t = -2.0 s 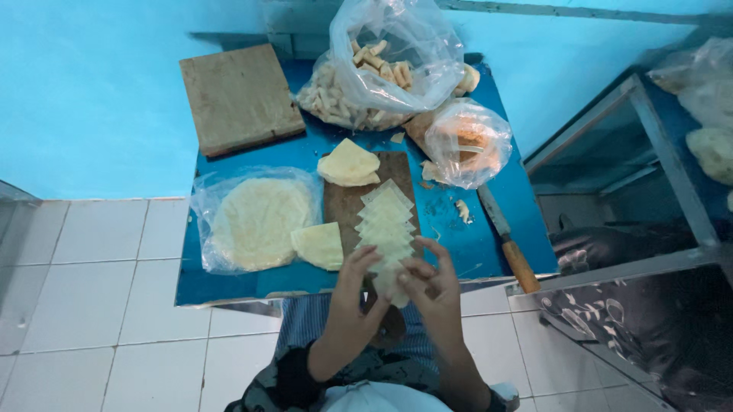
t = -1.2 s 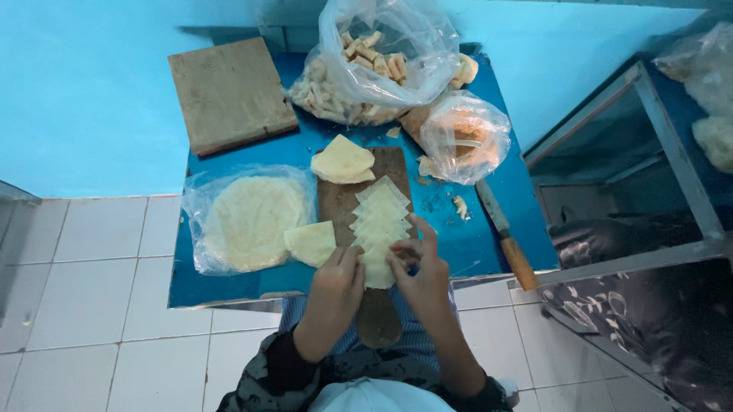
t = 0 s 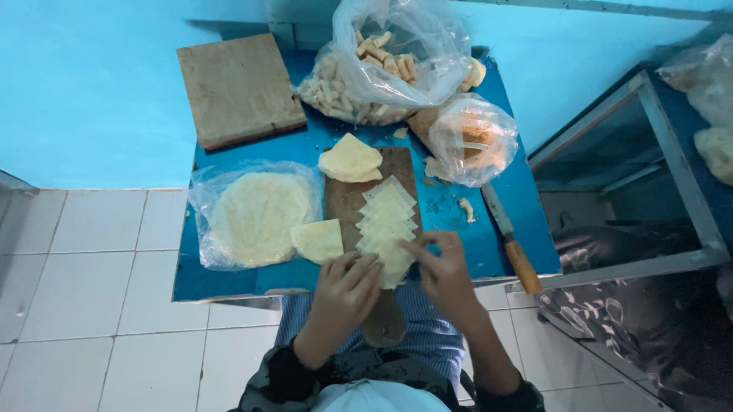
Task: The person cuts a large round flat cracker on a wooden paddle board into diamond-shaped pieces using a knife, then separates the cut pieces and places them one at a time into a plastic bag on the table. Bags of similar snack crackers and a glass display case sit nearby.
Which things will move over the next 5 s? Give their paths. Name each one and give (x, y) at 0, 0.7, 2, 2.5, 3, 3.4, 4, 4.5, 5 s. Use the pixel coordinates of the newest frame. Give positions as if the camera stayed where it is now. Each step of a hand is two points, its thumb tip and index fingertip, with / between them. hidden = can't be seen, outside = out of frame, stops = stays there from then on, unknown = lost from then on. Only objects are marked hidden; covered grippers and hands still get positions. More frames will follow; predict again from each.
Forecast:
right hand: (428, 267)/(403, 242) (414, 259)/(396, 240) (415, 232)/(398, 214) (426, 225)/(402, 211) (426, 218)/(395, 197) (434, 210)/(408, 200) (422, 221)/(395, 199) (423, 213)/(402, 192) (474, 215)/(453, 185)

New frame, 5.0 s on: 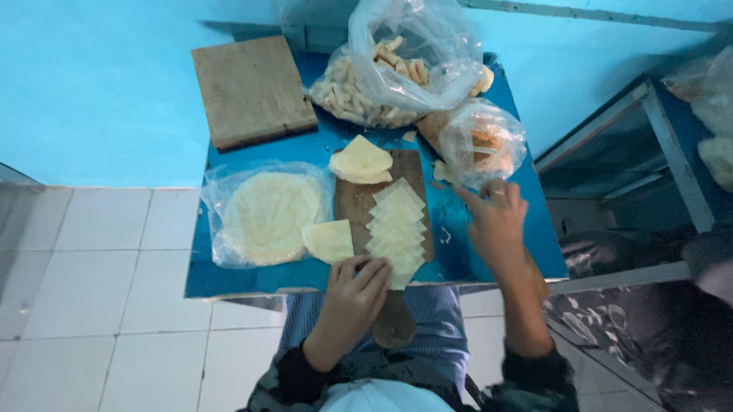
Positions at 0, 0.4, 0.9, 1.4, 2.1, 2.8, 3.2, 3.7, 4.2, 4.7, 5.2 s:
white plastic spoon: (482, 150) (482, 150) (482, 150) (482, 150) (487, 149) (490, 139) (488, 146) (504, 153) (416, 253) (406, 265) (402, 269)
left hand: (386, 287)/(388, 266) (386, 287)/(388, 266) (386, 286)/(389, 267) (385, 285)/(388, 266) (383, 283)/(386, 263) (376, 280)/(375, 261) (370, 278)/(362, 256) (372, 278)/(361, 262) (369, 276)/(358, 267) (369, 271)/(361, 263) (371, 268)/(363, 259)
right hand: (479, 219)/(459, 189) (483, 234)/(467, 204) (485, 229)/(473, 218) (426, 206)/(406, 175) (485, 151)/(503, 138) (474, 144)/(495, 133) (495, 140)/(521, 134) (537, 159)/(564, 160) (456, 247)/(475, 237) (446, 270)/(466, 275) (445, 282)/(463, 290)

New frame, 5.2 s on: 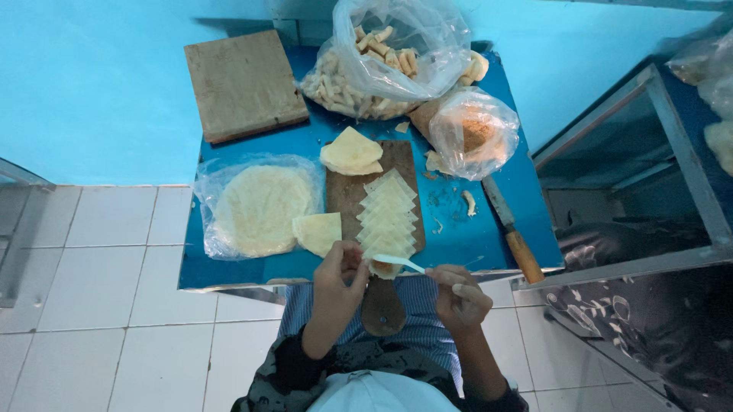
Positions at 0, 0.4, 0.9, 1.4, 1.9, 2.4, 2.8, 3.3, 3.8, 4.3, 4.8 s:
white plastic spoon: (397, 261) (416, 253) (475, 145) stops
left hand: (369, 261)/(360, 252) (369, 262)/(362, 249) (381, 271)/(382, 260) (381, 271)/(383, 260) (381, 275)/(382, 264) (383, 272)/(389, 253) (385, 279)/(385, 261) (380, 278)/(384, 267) (380, 266)/(378, 260) (377, 283)/(382, 273) (379, 280)/(380, 274)
right hand: (442, 273)/(460, 281) (470, 275)/(477, 273) (500, 159)/(538, 134) (402, 270)/(426, 253) (399, 268)/(425, 249) (391, 274)/(410, 259) (401, 278)/(409, 259) (397, 275)/(406, 261) (398, 269)/(401, 257) (393, 280)/(398, 268) (396, 280)/(403, 258)

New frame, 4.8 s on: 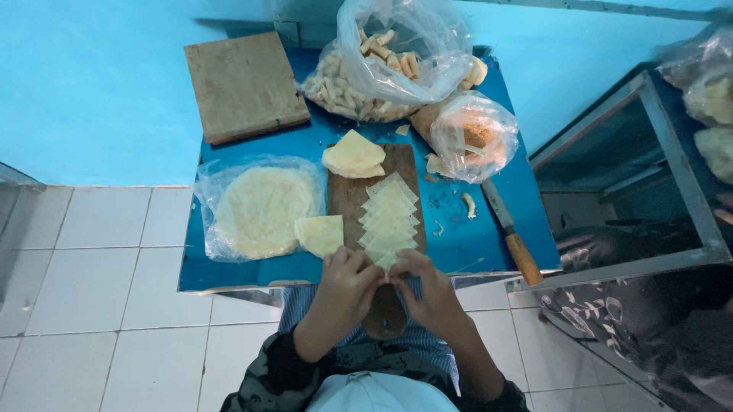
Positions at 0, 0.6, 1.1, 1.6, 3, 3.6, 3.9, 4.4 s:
thin pastry wrapper piece: (386, 270) (384, 264) (385, 259) (384, 253) (409, 241) hidden hidden hidden
stack of quarter-cut wrappers: (321, 233) (321, 233) (321, 233) (321, 233) (321, 233) (331, 240) (336, 203) (354, 144)
left hand: (378, 282)/(379, 276) (379, 275)/(378, 269) (375, 261)/(376, 254) (370, 262)/(372, 250) (367, 259)/(360, 232) (329, 239)/(323, 224) (330, 204)/(324, 179) (339, 142)/(340, 113)
right hand: (394, 282)/(402, 260) (392, 277)/(392, 262) (394, 271)/(392, 261) (400, 264)/(390, 246) (408, 245)/(426, 208) (431, 96)/(451, 53) (419, 184)/(419, 163) (390, 305)/(383, 278)

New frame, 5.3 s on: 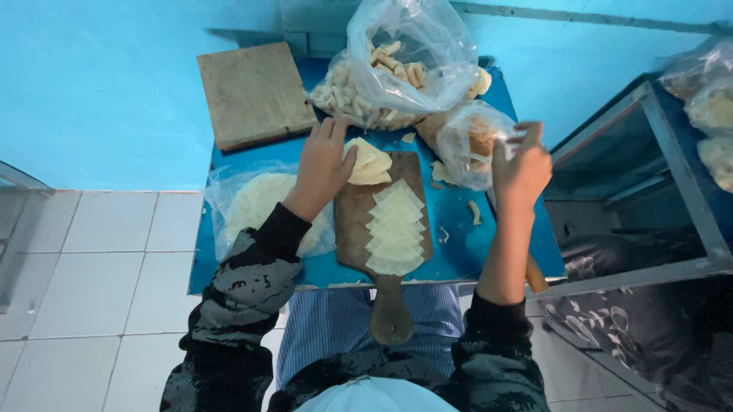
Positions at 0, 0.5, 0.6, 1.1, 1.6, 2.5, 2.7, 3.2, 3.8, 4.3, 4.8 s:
white plastic spoon: (486, 158) (482, 158) (481, 160) (482, 142) (478, 150) (456, 218) (423, 249) (405, 253) (409, 255) (493, 159) (478, 160)
left hand: (355, 151)/(349, 120) (356, 153)/(353, 127) (357, 154)/(354, 129) (356, 155)/(354, 130) (356, 157)/(354, 132) (375, 268)/(364, 247) (371, 270)/(365, 256) (378, 258)/(369, 244) (381, 255)/(374, 238) (386, 259)/(386, 252) (389, 265)/(389, 256)
right hand: (499, 142)/(519, 129) (477, 160)/(499, 142) (475, 160)/(495, 141) (468, 148)/(488, 133) (487, 141)/(511, 134) (489, 215)/(511, 207) (459, 242)/(480, 233) (437, 269)/(447, 273) (445, 273)/(448, 283) (500, 170)/(526, 155) (408, 263)/(432, 245)

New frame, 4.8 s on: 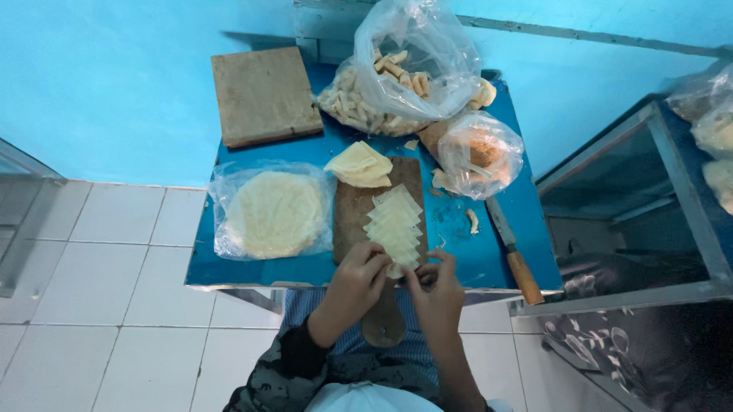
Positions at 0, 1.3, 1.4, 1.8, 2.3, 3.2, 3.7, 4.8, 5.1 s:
thin pastry wrapper piece: (397, 265) (393, 268) (392, 268) (394, 263) (393, 261) (391, 257) (391, 255) (389, 254) (388, 249)
left hand: (386, 270)/(387, 261) (386, 274)/(385, 263) (387, 280)/(385, 266) (384, 273)/(386, 265) (385, 265)/(385, 260) (381, 260)/(380, 257) (380, 261)/(381, 253) (381, 249)/(383, 225) (379, 250)/(377, 215)
right hand: (406, 269)/(431, 253) (404, 281)/(407, 264) (403, 277)/(407, 264) (400, 278)/(409, 261) (401, 266)/(406, 253) (401, 259)/(395, 236) (396, 257)/(393, 235) (400, 257)/(394, 237) (397, 238)/(398, 219)

